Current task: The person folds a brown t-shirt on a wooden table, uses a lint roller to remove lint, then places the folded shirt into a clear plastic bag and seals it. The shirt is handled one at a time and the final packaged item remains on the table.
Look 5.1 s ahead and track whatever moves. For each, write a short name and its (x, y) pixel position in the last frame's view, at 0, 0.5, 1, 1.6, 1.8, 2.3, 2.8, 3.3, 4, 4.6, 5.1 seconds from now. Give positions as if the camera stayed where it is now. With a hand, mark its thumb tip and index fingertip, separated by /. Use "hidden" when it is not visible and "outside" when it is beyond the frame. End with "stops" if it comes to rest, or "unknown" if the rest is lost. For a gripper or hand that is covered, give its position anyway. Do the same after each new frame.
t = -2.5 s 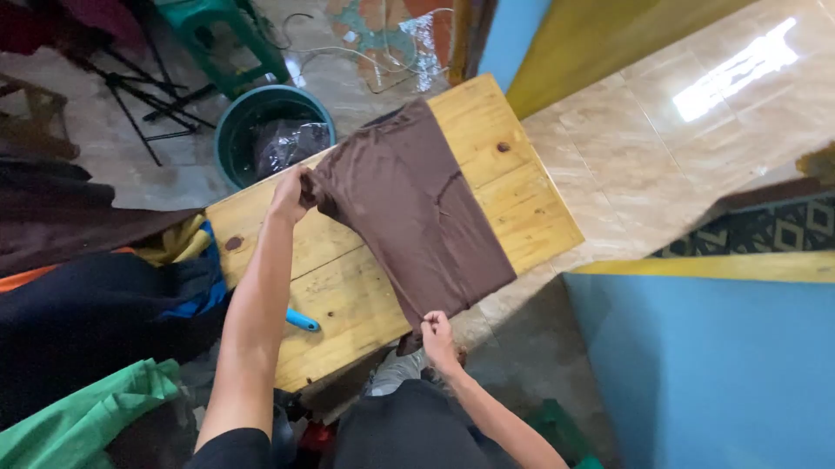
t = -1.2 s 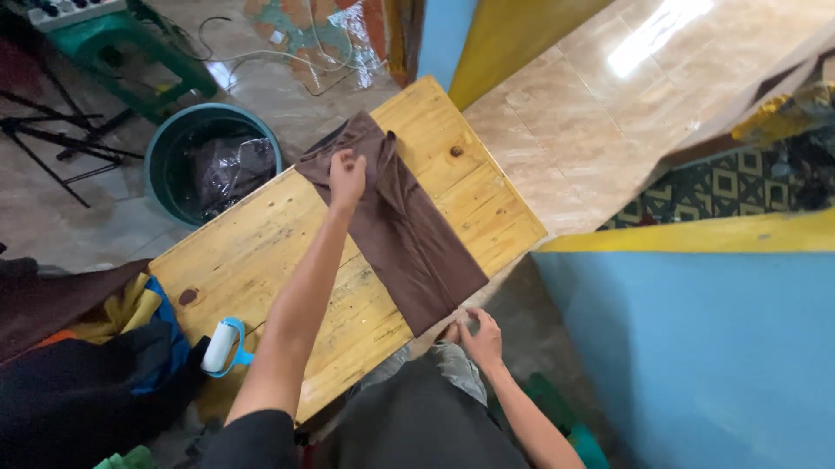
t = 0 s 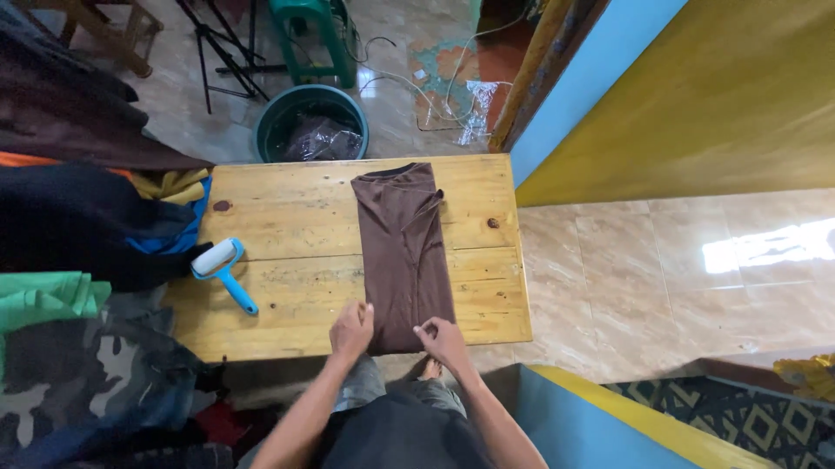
left hand: (371, 307)/(366, 311) (363, 183)/(363, 175) (360, 178)/(357, 184) (363, 185)/(359, 186) (364, 190)/(359, 187) (352, 185)/(349, 181) (348, 180)/(336, 165) (347, 186)/(335, 173) (347, 183)/(341, 170) (350, 197)/(340, 192) (355, 190)/(346, 186)
right hand: (417, 334)/(419, 332) (372, 340)/(381, 341) (372, 335)/(376, 331) (378, 336)/(381, 327) (379, 335)/(379, 336) (378, 335)/(380, 327) (381, 333)/(398, 328) (389, 337)/(394, 338) (390, 346)/(394, 356) (350, 353)/(364, 353) (335, 384)/(340, 389)

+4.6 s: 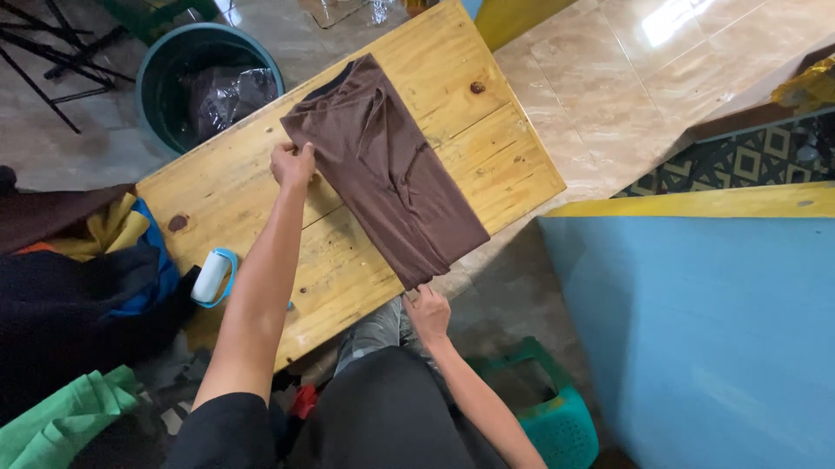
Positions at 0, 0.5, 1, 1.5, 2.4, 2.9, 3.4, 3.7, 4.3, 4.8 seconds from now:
left hand: (312, 145)/(297, 145) (313, 134)/(300, 135) (428, 268)/(411, 230) (383, 236)/(366, 207) (391, 145)/(369, 134) (378, 152)/(356, 145) (355, 147)/(339, 151) (357, 166)/(355, 167) (353, 196)/(348, 197) (338, 180)/(336, 187)
right hand: (405, 296)/(417, 289) (409, 330)/(417, 331) (426, 230)/(431, 230) (385, 169)/(392, 159) (375, 112)/(371, 109) (358, 102)/(345, 106) (321, 94)/(302, 95) (311, 117)/(294, 114) (350, 122)/(347, 112) (353, 110)/(352, 100)

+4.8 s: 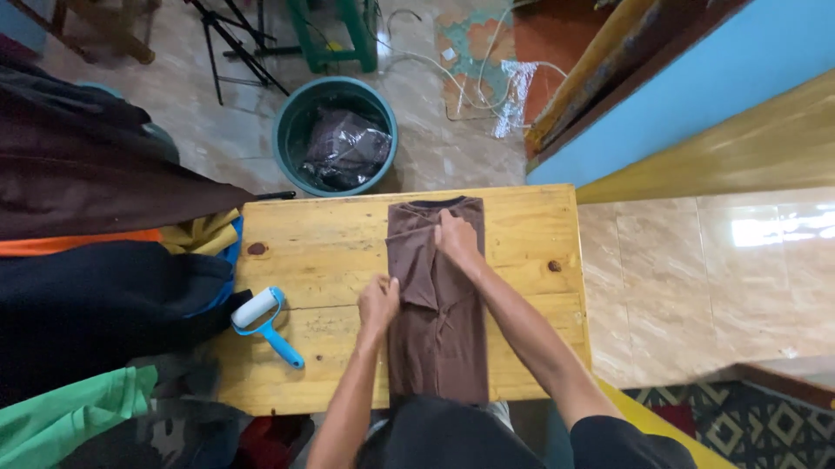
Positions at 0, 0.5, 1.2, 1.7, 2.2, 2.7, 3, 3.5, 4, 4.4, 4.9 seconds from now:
blue lint roller: (266, 327) (266, 327) (266, 327) (266, 327) (266, 327) (266, 327) (266, 327) (266, 327) (267, 327) (371, 302) (394, 224)
left hand: (395, 281)/(389, 283) (440, 232)/(431, 225) (443, 224)/(434, 223) (396, 209)/(393, 203) (397, 210)/(390, 203) (397, 232)/(394, 228) (398, 234)/(397, 217) (423, 234)/(410, 205) (303, 332)/(267, 336) (391, 314)/(374, 311) (399, 228)/(405, 235)
right hand: (438, 230)/(441, 221) (436, 298)/(441, 300) (439, 306)/(441, 313) (395, 301)/(404, 292) (409, 297)/(411, 292) (398, 298)/(398, 291) (400, 305)/(406, 279) (397, 313)/(409, 281) (404, 311)/(408, 279) (407, 323)/(410, 292) (406, 325)/(410, 292)

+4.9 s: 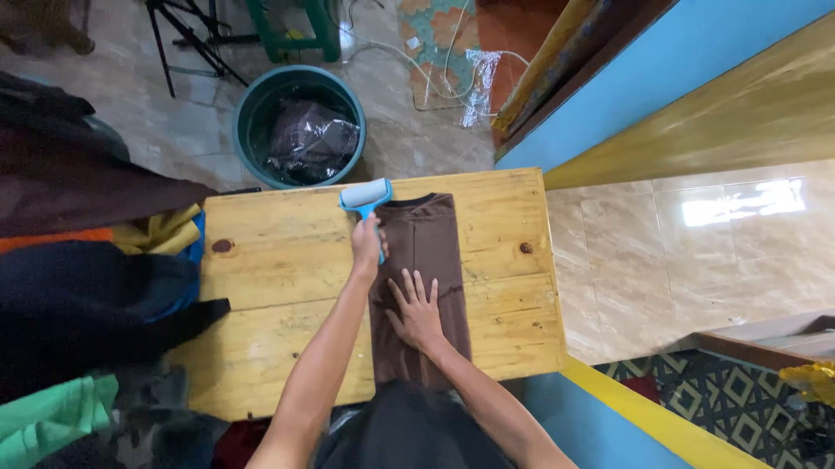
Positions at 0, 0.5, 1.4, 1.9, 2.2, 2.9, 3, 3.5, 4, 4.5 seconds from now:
brown t-shirt: (419, 292) (406, 284) (404, 275) (407, 275) (408, 273) (408, 285) (408, 284) (410, 282) (411, 275) (408, 273)
blue lint roller: (368, 211) (262, 304) (248, 299) stops
left hand: (374, 215)/(379, 223) (280, 314)/(280, 319) (325, 390)/(315, 388) (393, 394)/(379, 387) (386, 396)/(371, 385) (384, 419)/(372, 411) (388, 418)/(372, 411) (385, 429)/(381, 426) (384, 423)/(366, 409) (386, 383)/(378, 382)
right hand: (385, 313)/(388, 280) (370, 263)/(383, 228) (432, 316)/(432, 304) (412, 400)/(427, 379) (409, 395)/(414, 393) (408, 399)/(417, 417) (411, 400)/(419, 411) (410, 386)/(411, 382) (420, 409)/(430, 394) (452, 373)/(458, 367)

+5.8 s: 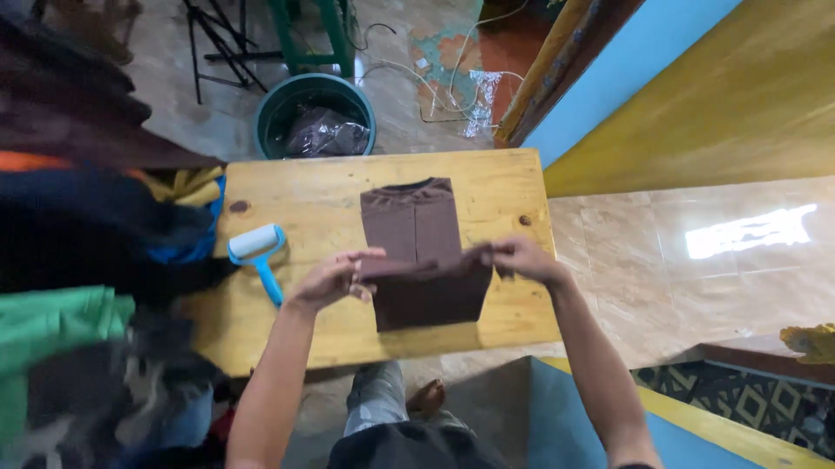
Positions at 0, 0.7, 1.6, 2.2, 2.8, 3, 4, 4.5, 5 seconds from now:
brown t-shirt: (421, 261) (417, 246) (412, 221) (403, 212) (404, 222) (406, 223) (412, 239) stops
blue lint roller: (262, 261) (262, 261) (262, 261) (262, 261) (262, 261) (262, 261) (257, 250) (428, 212) (429, 282)
left hand: (358, 272)/(380, 254) (367, 205)/(364, 209) (425, 271)/(417, 247) (380, 258)/(355, 252) (375, 285)/(365, 284) (384, 288)/(377, 289) (271, 274)/(266, 279) (438, 229)/(435, 234) (419, 293)/(412, 298)
right hand: (485, 259)/(488, 265) (452, 182)/(452, 183) (444, 267)/(446, 240) (444, 254)/(460, 240) (461, 268)/(468, 260) (460, 269)/(469, 262) (459, 292)/(462, 294) stops

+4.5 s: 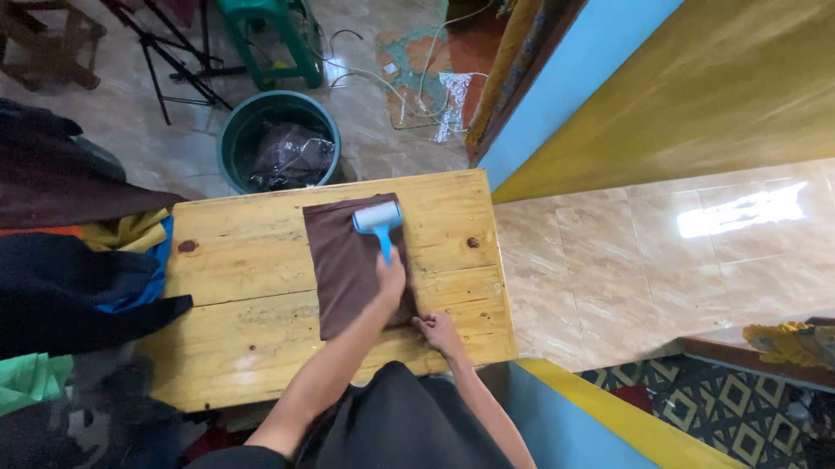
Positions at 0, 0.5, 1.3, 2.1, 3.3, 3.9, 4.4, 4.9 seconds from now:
blue lint roller: (381, 232) (379, 306) (321, 211) (319, 310) (248, 312) (230, 301) stops
left hand: (393, 248)/(392, 251) (369, 317)/(366, 319) (332, 217)/(338, 221) (307, 329)/(298, 347) (243, 328)/(242, 336) (368, 441)/(347, 446) outside outside
right hand: (413, 318)/(416, 319) (415, 313)/(419, 316) (414, 319)/(416, 320) (415, 314)/(415, 324) (413, 313)/(418, 314) (433, 439)/(457, 433) outside (414, 403)/(421, 396)

